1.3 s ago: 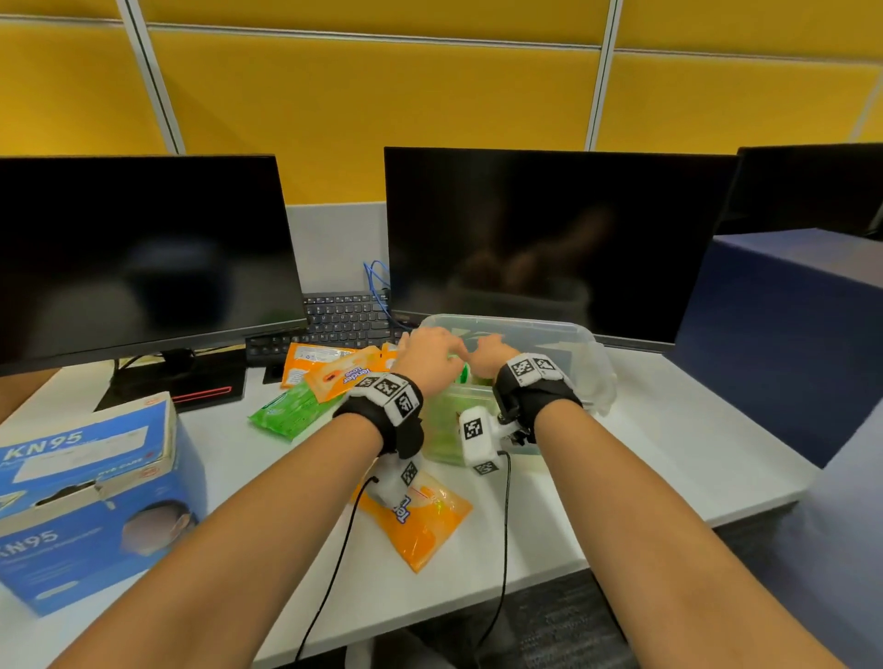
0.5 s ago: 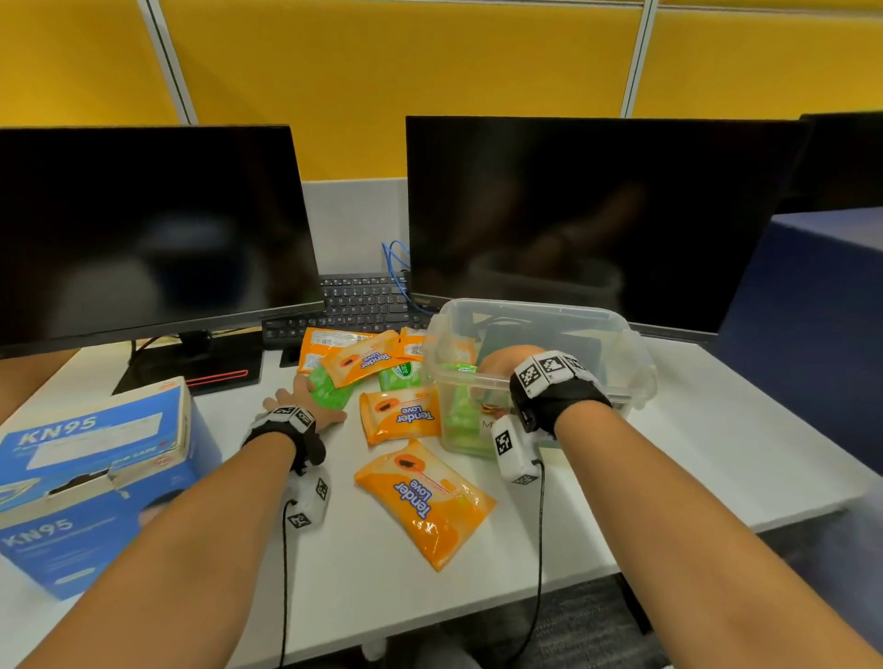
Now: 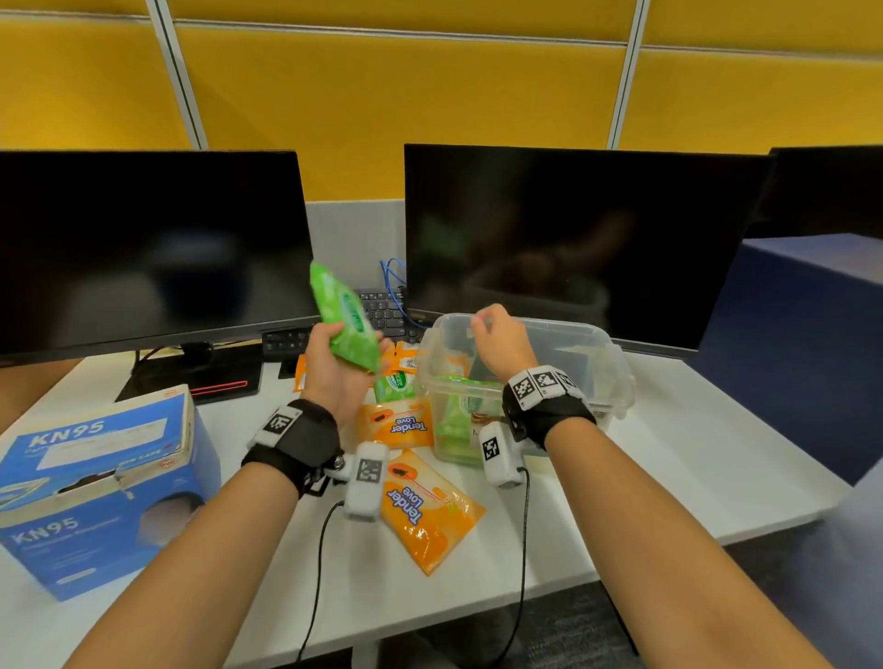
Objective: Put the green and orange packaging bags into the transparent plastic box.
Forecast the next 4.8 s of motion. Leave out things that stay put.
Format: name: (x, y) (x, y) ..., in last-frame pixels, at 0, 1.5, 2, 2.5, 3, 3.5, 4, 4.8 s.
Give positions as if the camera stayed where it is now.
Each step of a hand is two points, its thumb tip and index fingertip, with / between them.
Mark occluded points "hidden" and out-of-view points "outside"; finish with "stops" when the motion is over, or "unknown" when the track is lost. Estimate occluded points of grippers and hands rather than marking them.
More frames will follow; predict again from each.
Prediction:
green wipes pack: (345, 319) (457, 378) (467, 379) hidden hidden hidden hidden hidden
green wipes pack: (396, 386) (402, 382) (368, 329) (475, 363) (468, 375) (497, 380) stops
orange Tender Love pack: (425, 509) (425, 509) (425, 509) (425, 509) (425, 509) (432, 518) (316, 501) (314, 472)
orange Tender Love pack: (397, 423) (397, 423) (397, 423) (397, 423) (397, 423) (397, 423) (397, 423) (363, 391)
left hand: (343, 329)/(361, 325) (399, 394)/(387, 403) (352, 327)/(351, 338) (458, 363)/(454, 369) (460, 360)/(466, 368) (424, 517)/(435, 463) (337, 474)/(292, 457) (313, 451)/(299, 458)
right hand: (478, 321)/(478, 324) (466, 387)/(474, 386) (482, 320)/(491, 319) (473, 375)/(482, 376) (476, 367)/(486, 367) (427, 363)/(446, 373) (404, 367)/(395, 345) (356, 385)/(392, 359)

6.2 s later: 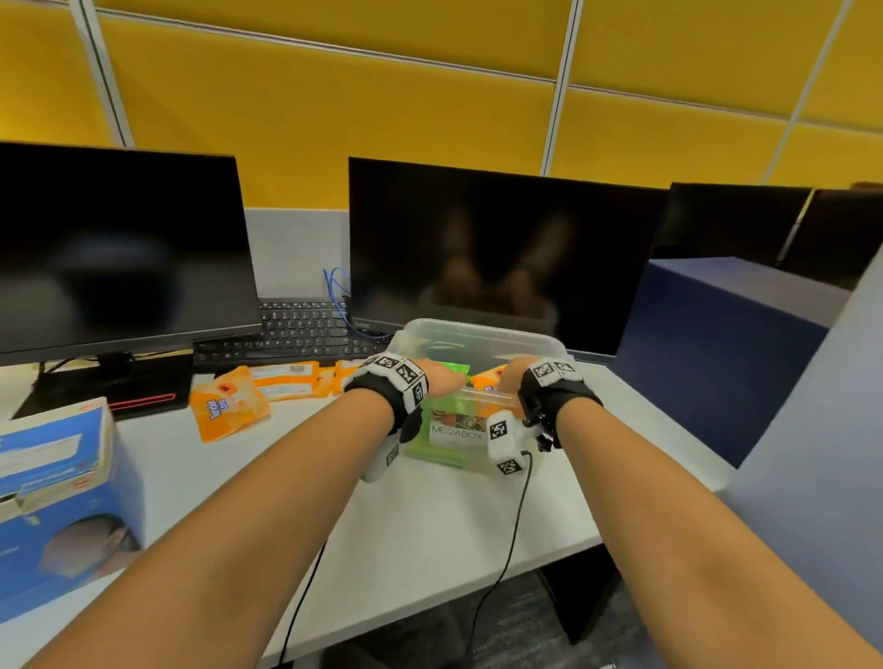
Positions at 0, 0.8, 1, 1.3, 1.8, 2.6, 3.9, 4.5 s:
orange Tender Love pack: (487, 379) (474, 416) (479, 415) (487, 413) (500, 410) stops
orange Tender Love pack: (228, 403) (228, 403) (228, 403) (229, 398) (231, 390) (235, 397) (237, 391) (218, 424)
orange Tender Love pack: (287, 379) (287, 379) (287, 379) (287, 379) (287, 379) (287, 379) hidden (268, 384)
orange Tender Love pack: (346, 374) (346, 374) (346, 374) (346, 374) (341, 366) (312, 385) (252, 421) (240, 444)
left hand: (463, 376)/(444, 376) (465, 385)/(434, 375) (434, 375)/(420, 394) (286, 363)/(293, 367) (258, 401)/(205, 398) (246, 422)/(197, 414) (241, 393)/(229, 396) (214, 427)/(195, 431)
right hand: (507, 391)/(508, 386) (517, 423)/(515, 421) (448, 367)/(449, 371) (305, 324)/(285, 319) (344, 384)/(368, 354) (316, 411)/(340, 400) (257, 337)/(268, 364) (269, 410)/(298, 385)

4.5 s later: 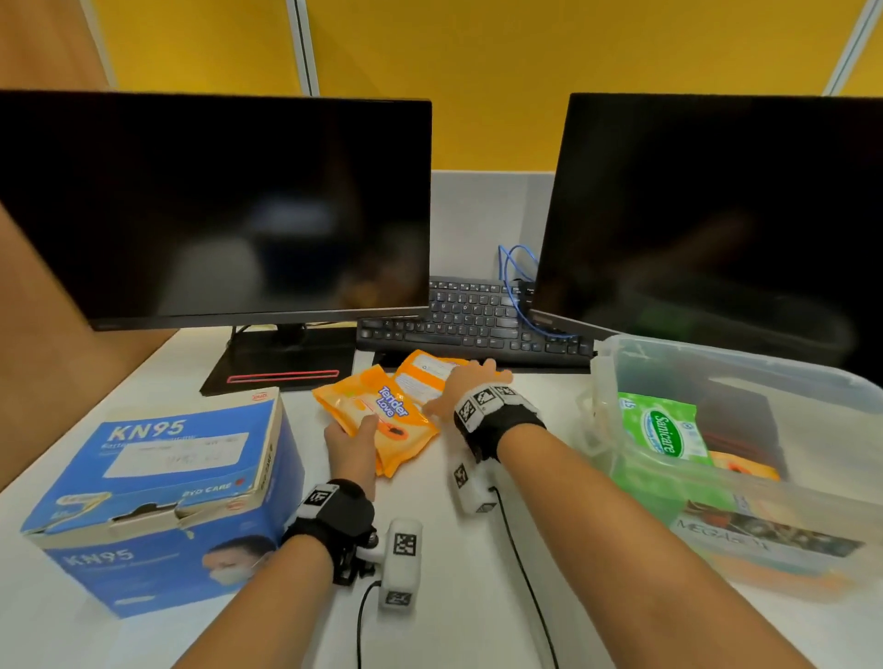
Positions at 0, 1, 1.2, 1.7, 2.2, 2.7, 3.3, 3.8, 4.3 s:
orange Tender Love pack: (377, 414) (377, 405) (396, 411) (357, 400) (378, 403) (376, 399) (443, 416) (451, 484) (450, 468)
orange Tender Love pack: (428, 375) (435, 372) (429, 404) (419, 374) (419, 445) (404, 434) (482, 450) hidden hidden
orange Tender Love pack: (400, 448) (403, 433) (400, 427) (390, 414) hidden hidden hidden hidden hidden
orange Tender Love pack: hidden (461, 413) (461, 413) (461, 413) (460, 404) (446, 453) hidden hidden hidden
left hand: (374, 419)/(355, 417) (358, 403)/(375, 395) (380, 407)/(394, 405) (341, 401)/(361, 391) (362, 402)/(373, 401) (382, 404)/(378, 403) (428, 421)/(410, 391) (432, 478)/(411, 428) (443, 500)/(432, 437)
right hand: (429, 407)/(459, 381) (431, 404)/(423, 399) (422, 381)/(420, 402) (446, 366)/(445, 344) (449, 409)/(511, 381) (436, 405)/(423, 393) (478, 440)/(493, 409) (490, 490)/(480, 468) (486, 500)/(485, 462)

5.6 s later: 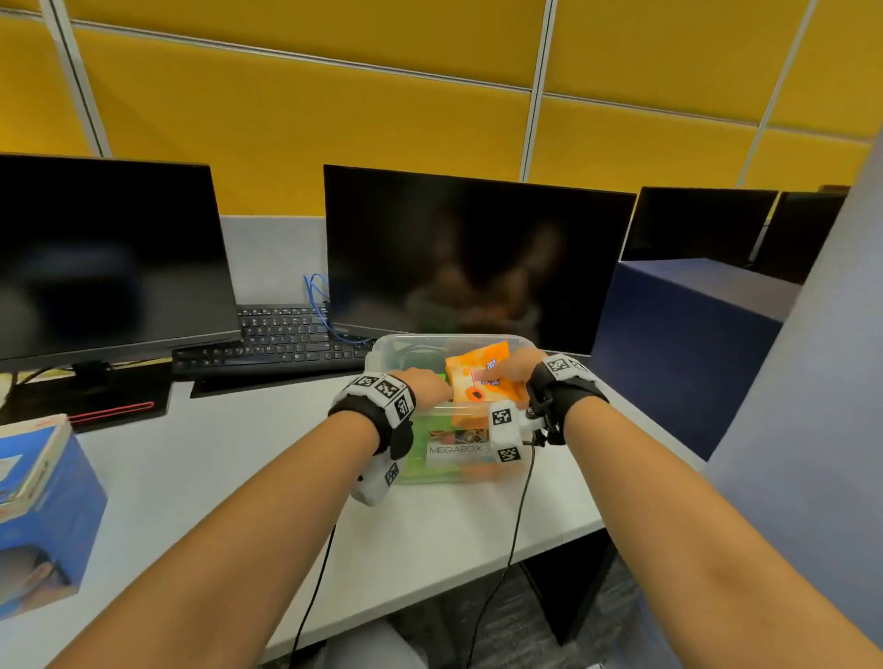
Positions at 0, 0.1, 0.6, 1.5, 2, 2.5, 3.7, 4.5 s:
transparent plastic box: (453, 407) (453, 407) (453, 407) (322, 422) (302, 431) (306, 395) (344, 393) (344, 388)
blue KN95 mask box: (44, 513) (44, 513) (44, 513) (44, 513) (44, 513) (99, 482) (231, 436) (229, 434)
orange Tender Love pack: (483, 377) (481, 386) (472, 392) (328, 405) (328, 405) hidden hidden hidden
left hand: (449, 390)/(439, 401) (453, 394)/(439, 404) (453, 399)/(435, 394) (303, 408)/(307, 398) (13, 374)/(27, 354) (85, 456)/(19, 473) (216, 414)/(218, 387) (238, 401)/(242, 378)
right hand: (473, 375)/(490, 373) (478, 389)/(495, 383) (501, 419)/(503, 409) (350, 431)/(367, 420) (335, 447)/(339, 444) (276, 406)/(303, 406) (239, 416)/(278, 397) (253, 394)/(285, 374)

